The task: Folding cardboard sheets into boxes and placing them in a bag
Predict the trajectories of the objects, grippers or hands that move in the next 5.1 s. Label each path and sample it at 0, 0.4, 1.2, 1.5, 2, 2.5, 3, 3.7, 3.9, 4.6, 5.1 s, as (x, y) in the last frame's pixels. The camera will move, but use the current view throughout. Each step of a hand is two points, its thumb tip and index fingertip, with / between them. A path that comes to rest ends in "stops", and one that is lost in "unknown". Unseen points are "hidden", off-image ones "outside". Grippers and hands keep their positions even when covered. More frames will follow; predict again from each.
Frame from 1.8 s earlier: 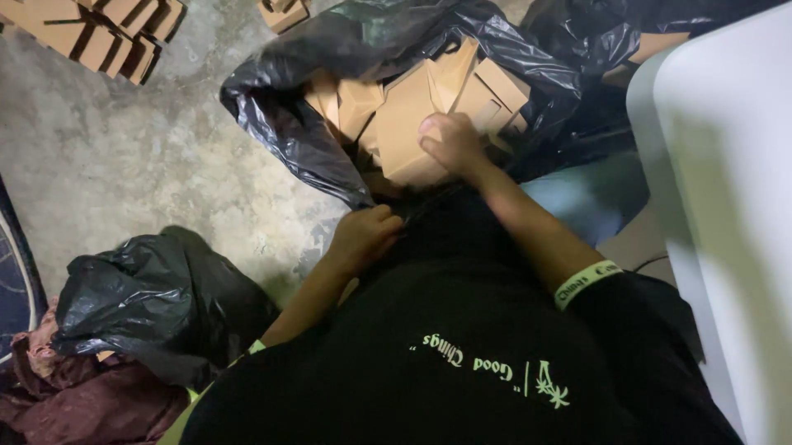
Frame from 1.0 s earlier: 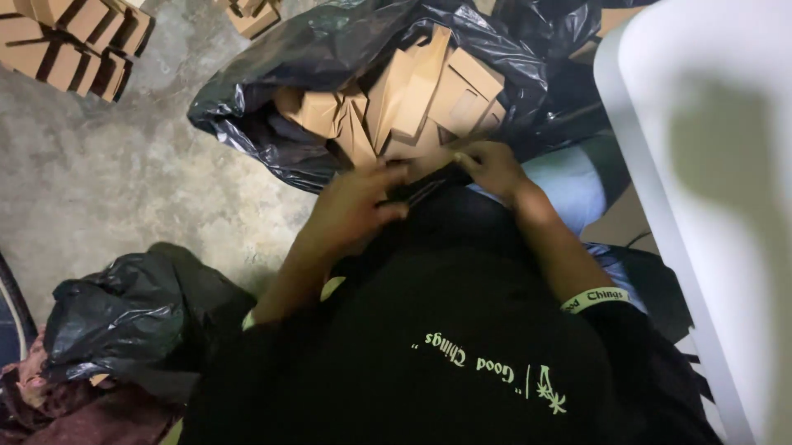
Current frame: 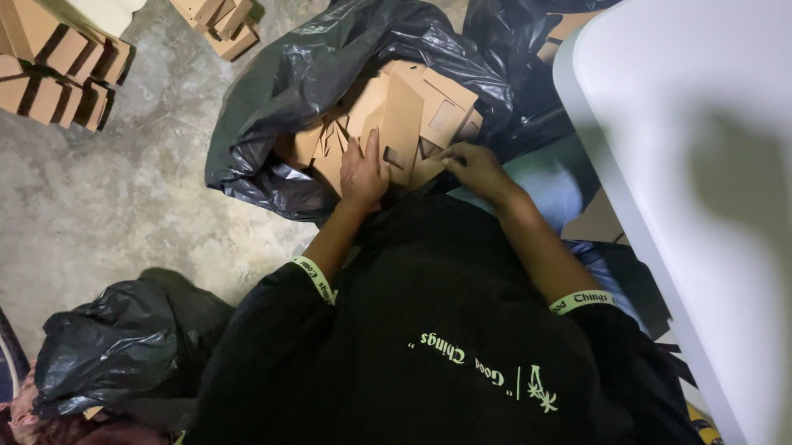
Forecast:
black plastic bag: (356, 109) (362, 107) (357, 105) (357, 108) outside stops
folded cardboard box with window: (396, 124) (397, 111) (381, 93) (380, 97) (380, 97) hidden hidden hidden hidden hidden hidden
left hand: (386, 163)/(372, 127) (408, 154)/(407, 148) (396, 162)/(396, 135) (404, 173)/(406, 147) (445, 151)/(449, 127) (460, 24)/outside outside outside outside outside outside
right hand: (438, 159)/(437, 154) (442, 162)/(439, 158) (441, 161)/(437, 157) (440, 163)/(434, 156) (517, 261)/(496, 243) outside outside outside outside outside outside

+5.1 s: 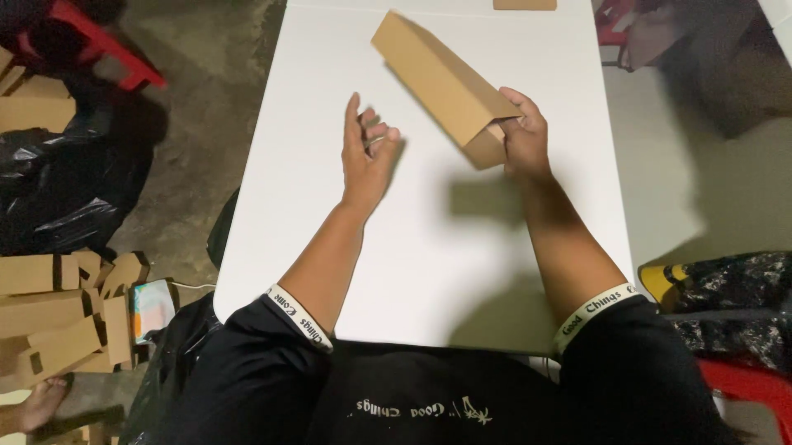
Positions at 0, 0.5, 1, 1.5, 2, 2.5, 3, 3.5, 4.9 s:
plain brown cardboard box: (443, 87) (456, 204) (431, 137) (461, 121) (411, 143) (365, 106) (360, 163) (367, 92) (442, 154)
left hand: (394, 131)/(354, 100) (359, 118)/(430, 147) (403, 152)/(415, 126) (437, 178)/(400, 109) (399, 145)/(366, 96) (388, 149)/(386, 125) (374, 171)/(392, 147) (387, 124)/(362, 108) (396, 154)/(397, 113)
right hand: (498, 113)/(506, 90) (488, 161)/(479, 150) (542, 95)/(517, 83) (446, 166)/(448, 129) (444, 149)/(451, 106) (461, 146)/(508, 72) (487, 134)/(490, 84) (486, 114)/(462, 105) (469, 144)/(443, 163)

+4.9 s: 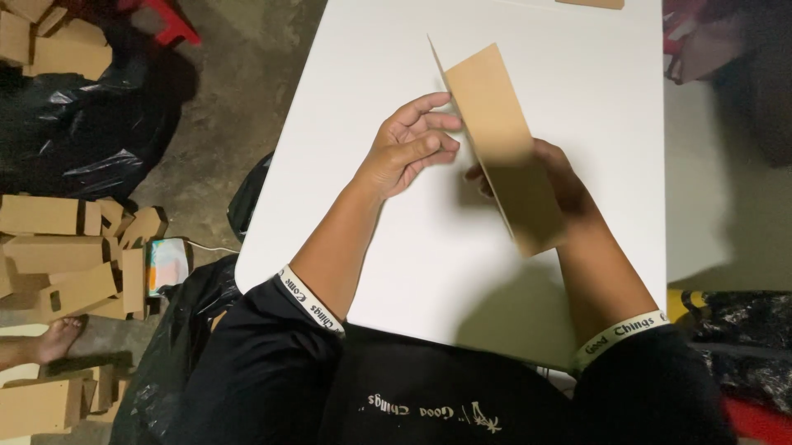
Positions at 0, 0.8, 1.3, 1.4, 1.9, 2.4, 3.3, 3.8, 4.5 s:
plain brown cardboard box: (504, 148) (430, 111) (426, 141) (429, 140) (469, 108) (473, 92) (453, 112) (483, 87) (491, 86)
left hand: (440, 141)/(446, 98) (393, 94)/(399, 59) (381, 94)/(439, 94) (376, 89)/(434, 84) (426, 144)/(379, 88) (424, 111)/(404, 70) (411, 84)/(429, 73) (433, 132)/(390, 83) (443, 130)/(429, 87)
right hand: (518, 141)/(486, 157) (461, 169)/(504, 104) (466, 210)/(450, 148) (476, 195)/(456, 139) (489, 138)/(540, 79) (524, 117)/(531, 84) (492, 136)/(498, 114) (503, 120)/(524, 78) (537, 109)/(544, 100)

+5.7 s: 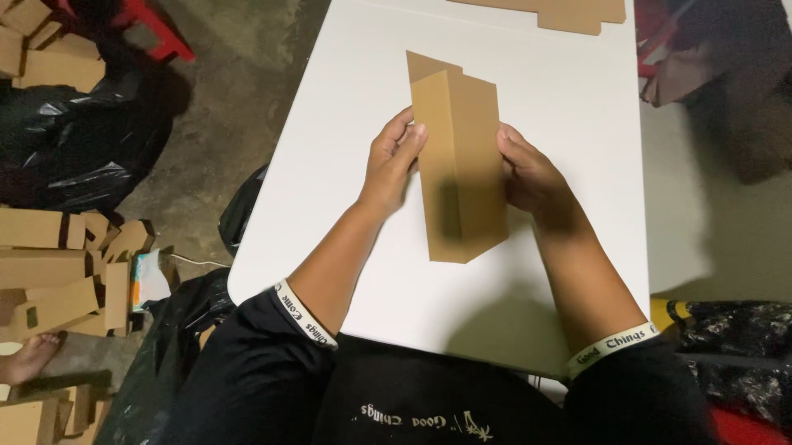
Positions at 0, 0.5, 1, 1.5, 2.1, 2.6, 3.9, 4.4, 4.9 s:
plain brown cardboard box: (458, 163) (461, 170) (460, 168) (462, 157) (415, 125) (432, 125) (470, 109) (466, 110) (432, 113)
left hand: (421, 128)/(425, 106) (425, 132)/(429, 129) (413, 146)/(416, 140) (427, 128)/(414, 130) (384, 98)/(408, 101) (382, 101)/(388, 104) (418, 132)/(408, 116) (421, 130)/(417, 125) (383, 106)/(384, 103)
right hand: (498, 137)/(478, 127) (477, 146)/(474, 119) (479, 144)/(491, 104) (483, 134)/(498, 97) (537, 124)/(498, 118) (502, 124)/(496, 105) (501, 137)/(511, 121) (506, 133)/(510, 134) (469, 174)/(508, 105)

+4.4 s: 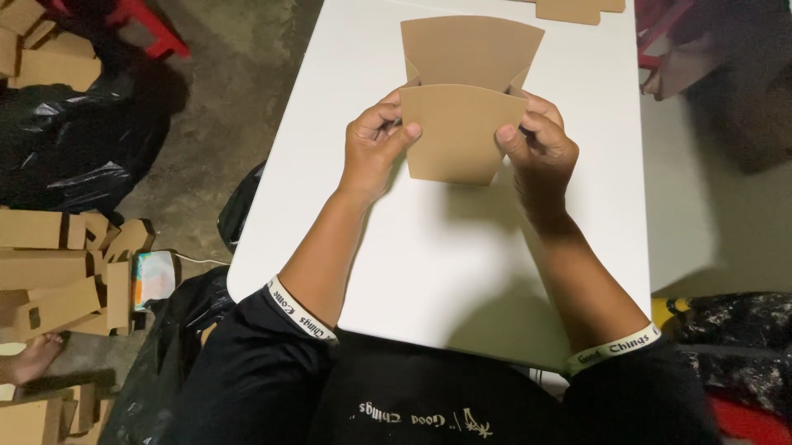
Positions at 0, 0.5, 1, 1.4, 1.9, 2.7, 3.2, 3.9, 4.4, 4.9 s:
plain brown cardboard box: (463, 105) (428, 109) (435, 121) (437, 107) (447, 113) (476, 116) (477, 116) (472, 117) (474, 115) (485, 131)
left hand: (418, 126)/(414, 121) (379, 102)/(380, 99) (387, 107)/(390, 107) (395, 112)/(384, 99) (415, 124)/(398, 112) (430, 144)/(408, 91) (435, 145)/(408, 84) (435, 143)/(412, 104) (436, 142)/(413, 106) (442, 155)/(423, 118)
right hand: (503, 128)/(508, 129) (466, 169)/(505, 99) (484, 150)/(478, 125) (462, 160)/(501, 107) (486, 133)/(497, 122) (494, 134)/(506, 108) (514, 130)/(510, 107) (512, 125)/(508, 127) (512, 118)/(510, 130) (540, 118)/(544, 136)

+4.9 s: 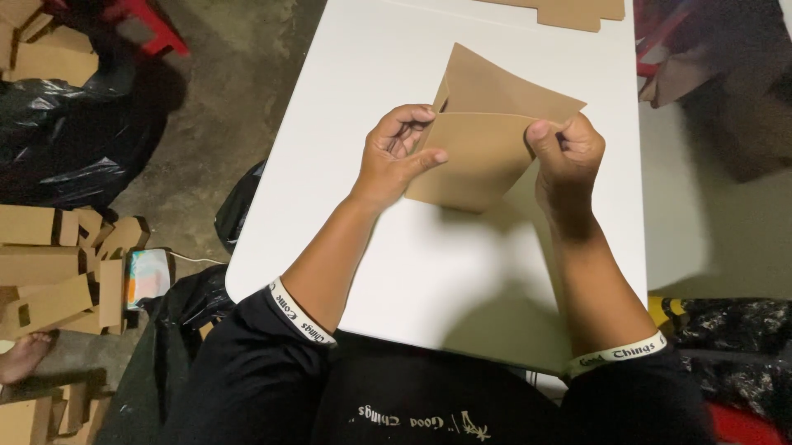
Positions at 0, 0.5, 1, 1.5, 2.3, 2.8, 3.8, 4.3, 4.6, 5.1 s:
plain brown cardboard box: (489, 133) (476, 119) (473, 119) (475, 120) (474, 118) (491, 131) (482, 140) (480, 139) (478, 145) (474, 151)
left hand: (445, 156)/(427, 119) (433, 138)/(412, 105) (435, 137)/(414, 105) (434, 137)/(413, 104) (435, 137)/(414, 104) (445, 153)/(424, 117) (448, 149)/(437, 132) (445, 141)/(415, 93) (439, 140)/(430, 131) (426, 140)/(433, 148)
right hand: (543, 122)/(546, 139) (496, 120)/(503, 127) (488, 129)/(498, 124) (493, 137)/(505, 154) (484, 141)/(502, 162) (526, 119)/(533, 127) (526, 125)/(525, 134) (523, 129)/(524, 141) (517, 126)/(520, 135) (511, 137)/(520, 145)

